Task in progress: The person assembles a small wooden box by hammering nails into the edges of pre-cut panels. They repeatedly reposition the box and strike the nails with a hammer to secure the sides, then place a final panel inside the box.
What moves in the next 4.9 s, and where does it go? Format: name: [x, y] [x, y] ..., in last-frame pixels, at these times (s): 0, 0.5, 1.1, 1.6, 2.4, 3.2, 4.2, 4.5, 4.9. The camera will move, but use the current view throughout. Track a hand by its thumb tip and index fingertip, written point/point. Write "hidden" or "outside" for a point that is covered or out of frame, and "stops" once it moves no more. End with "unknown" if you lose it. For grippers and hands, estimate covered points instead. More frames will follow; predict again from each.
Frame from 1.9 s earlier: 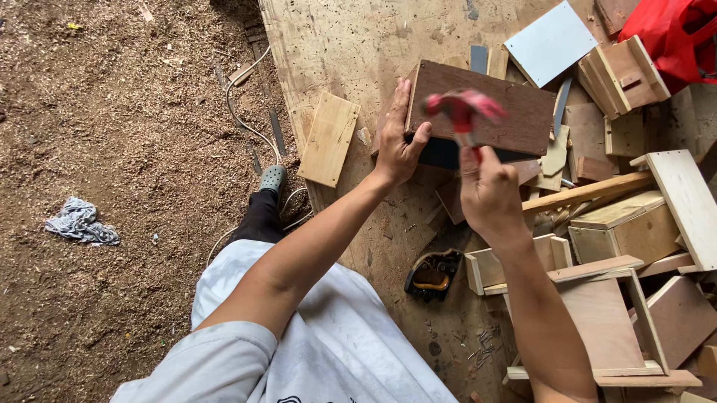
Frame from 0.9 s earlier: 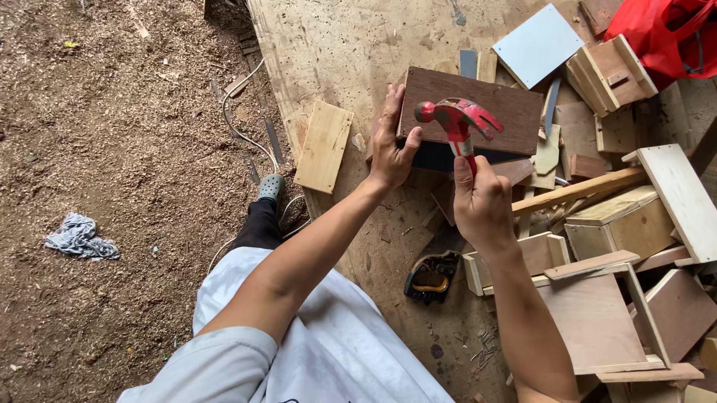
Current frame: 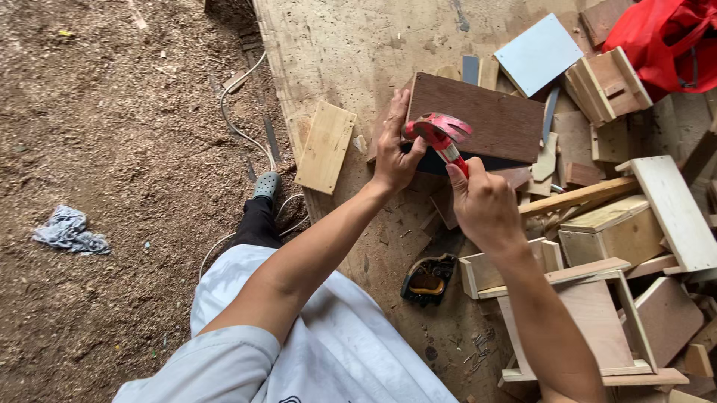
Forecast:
red claw hammer: [455, 160] [449, 165] [451, 164] [440, 165] [554, 176] [545, 179] [535, 219] [504, 201] [495, 190]
dark brown wooden box: [473, 125] [471, 127] [470, 132] [464, 129] [467, 127] [459, 129] [434, 125] [434, 126] [439, 108]
left hand: [425, 136]/[404, 93] [426, 140]/[401, 94] [424, 137]/[400, 93] [419, 135]/[392, 95] [448, 125]/[434, 64] [392, 100]/[411, 70] [454, 75]/[457, 24] [461, 74]/[480, 38] [447, 193]/[469, 149]
right hand: [450, 169]/[464, 181] [444, 173]/[458, 187] [439, 168]/[455, 181] [432, 171]/[446, 183] [550, 177]/[538, 195] [522, 161]/[526, 178] [529, 209]/[518, 225] [477, 189]/[489, 190] [467, 186]/[474, 196]

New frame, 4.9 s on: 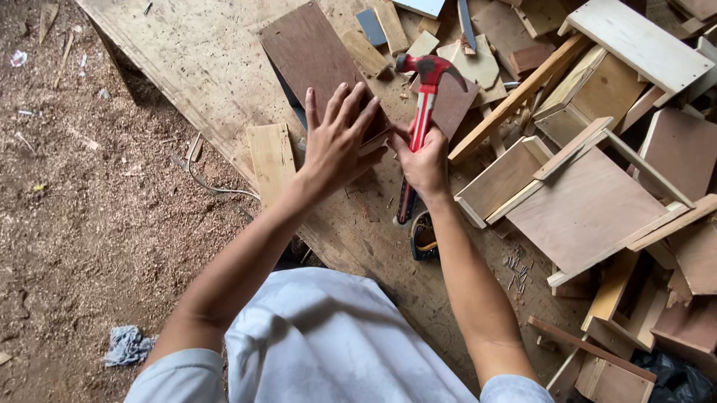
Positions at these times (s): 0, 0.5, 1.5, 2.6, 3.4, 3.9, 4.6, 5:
red claw hammer: [420, 125] [406, 133] [402, 124] [413, 134] [353, 96] [350, 95] [357, 98] [348, 99]
dark brown wooden box: [322, 81] [323, 77] [314, 76] [314, 69] [307, 45] [304, 35] stops
left hand: [379, 153]/[372, 101] [344, 143]/[357, 94] [352, 131]/[356, 90] [315, 113]/[329, 75] [304, 98]/[303, 71] stops
right hand: [393, 136]/[405, 141] [385, 136]/[389, 144] [383, 128]/[393, 141] [406, 138]/[411, 157] [351, 103]/[369, 118] [343, 108]/[364, 118] [354, 105]/[372, 124] [345, 112]/[365, 125]

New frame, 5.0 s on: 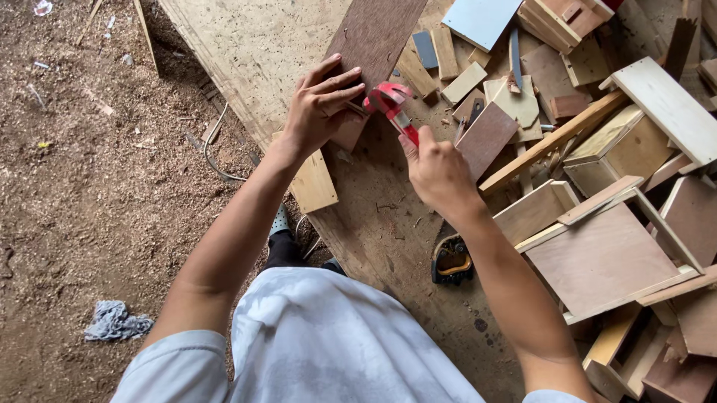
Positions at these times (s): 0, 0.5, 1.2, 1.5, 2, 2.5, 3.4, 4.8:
red claw hammer: [407, 130] [422, 131] [438, 123] [441, 96] [442, 36] [421, 51] [354, 93] [509, 125]
dark brown wooden box: [370, 56] [367, 53] [335, 34] [343, 36] [339, 40] [343, 41] [364, 46] [400, 79]
left hand: [360, 119]/[363, 91] [367, 128]/[341, 66] [304, 59]/outside [314, 67]/outside [306, 61]/[273, 7] [320, 99]/[281, 8] [366, 120]/[302, 61] [431, 122]/[425, 130]
right hand: [403, 143]/[419, 156] [416, 141]/[424, 163] [428, 116]/[427, 143] [433, 87]/[431, 115] [440, 33]/[442, 57] [415, 57]/[422, 78] [358, 110]/[369, 115] [476, 116]/[490, 137]

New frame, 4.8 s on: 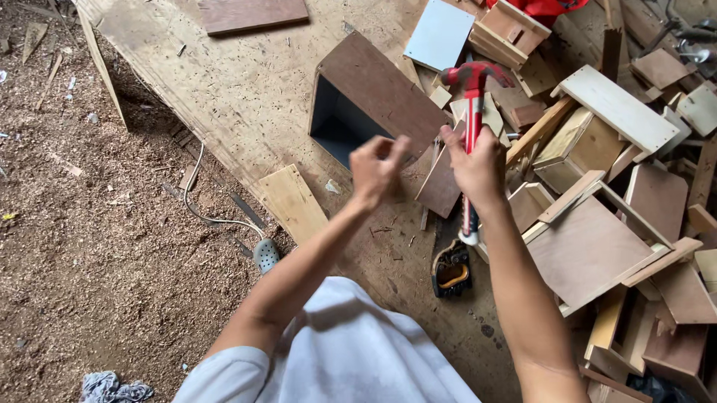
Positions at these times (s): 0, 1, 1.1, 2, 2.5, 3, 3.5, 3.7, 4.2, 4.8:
red claw hammer: [473, 137] [440, 134] [428, 125] [391, 113] [393, 101] [407, 138] [403, 172] [405, 170] [413, 152] [392, 122]
dark brown wooden box: [372, 106] [400, 119] stops
left hand: [405, 141]/[399, 148] [373, 150]/[345, 76] [375, 153]/[339, 83] [385, 158]/[347, 99] [383, 163]/[348, 99] [354, 108]/[350, 117] [347, 121]/[350, 123] [352, 121]/[351, 130] [375, 181]/[338, 105] [375, 179]/[344, 111]
right hand: [444, 131]/[458, 148] [427, 129]/[435, 148] [415, 122]/[427, 142] [392, 122]/[405, 134] [387, 109]/[399, 129] [401, 145]/[416, 166] [398, 181]/[414, 197] [400, 178]/[417, 195] [407, 156]/[421, 175] [383, 129]/[396, 149]

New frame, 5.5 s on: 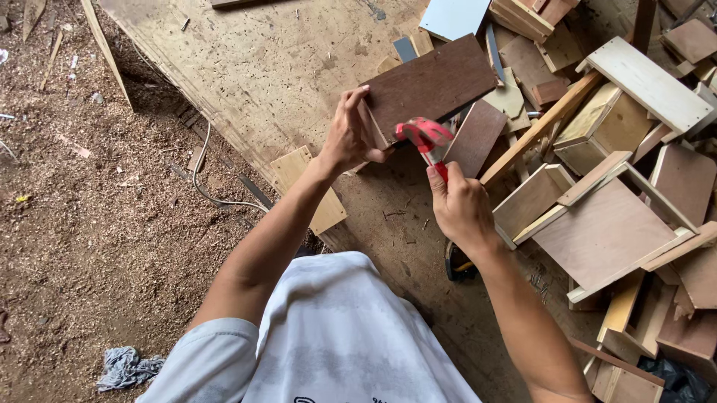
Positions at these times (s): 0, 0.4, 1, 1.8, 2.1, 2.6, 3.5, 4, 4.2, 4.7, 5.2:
red claw hammer: [437, 165] [436, 169] [528, 136] [482, 82] [492, 104] [481, 114] [455, 66] [394, 50] [438, 48] [461, 164] [472, 171]
dark brown wooden box: [426, 98] [414, 98] [406, 92] [403, 101] [401, 99] [389, 100] [378, 97] [382, 96] [376, 92] [388, 98] [391, 102]
left hand: [394, 165]/[361, 88] [380, 150]/[357, 70] [378, 114]/[382, 21] [386, 85]/[385, 37] [388, 87]/[384, 35] [363, 57]/[365, 30] [339, 61]/[330, 28] [328, 41]/[333, 32] [330, 39]/[334, 38] [369, 59]/[350, 28] [349, 122]/[382, 41]
right hand: [430, 170]/[441, 188] [434, 175]/[441, 195] [526, 123]/[511, 147] [481, 86]/[478, 109] [487, 108]/[482, 130] [476, 120]/[473, 145] [448, 65]/[454, 88] [390, 56]/[402, 83] [434, 53]/[433, 84] [462, 149]/[450, 168] [469, 156]/[458, 174]

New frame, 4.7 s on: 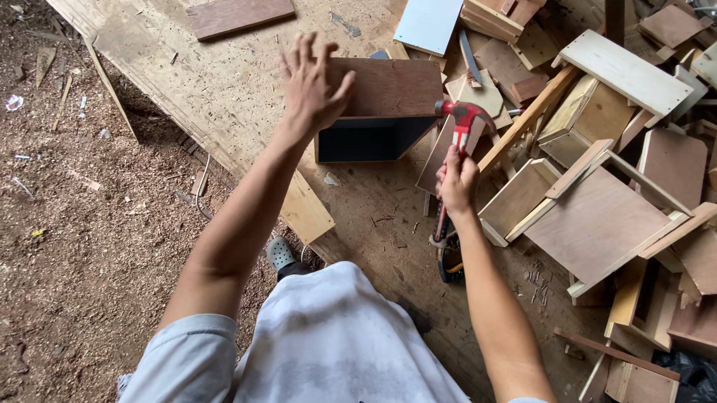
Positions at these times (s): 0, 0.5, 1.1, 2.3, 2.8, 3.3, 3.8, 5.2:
red claw hammer: [455, 162] [465, 168] [434, 227] [433, 264] [443, 245] [434, 222] [416, 232] [394, 202]
dark brown wooden box: [376, 106] [379, 110] [368, 78] [355, 119] [354, 122] [380, 136] [373, 126] [352, 111]
left hand: [354, 73]/[333, 46] [341, 134]/[364, 54] [332, 112]/[341, 49] [346, 184]/[363, 161] [346, 172]/[307, 159] [371, 221]/[376, 190] [311, 116]/[296, 93] [329, 98]/[315, 59]
right hand: [454, 147]/[444, 167] [460, 153]/[452, 172] [429, 215]/[422, 226] [424, 254]/[423, 263] [436, 237]/[431, 237] [429, 218]/[425, 223] [403, 226]/[407, 228] [408, 204]/[395, 198]

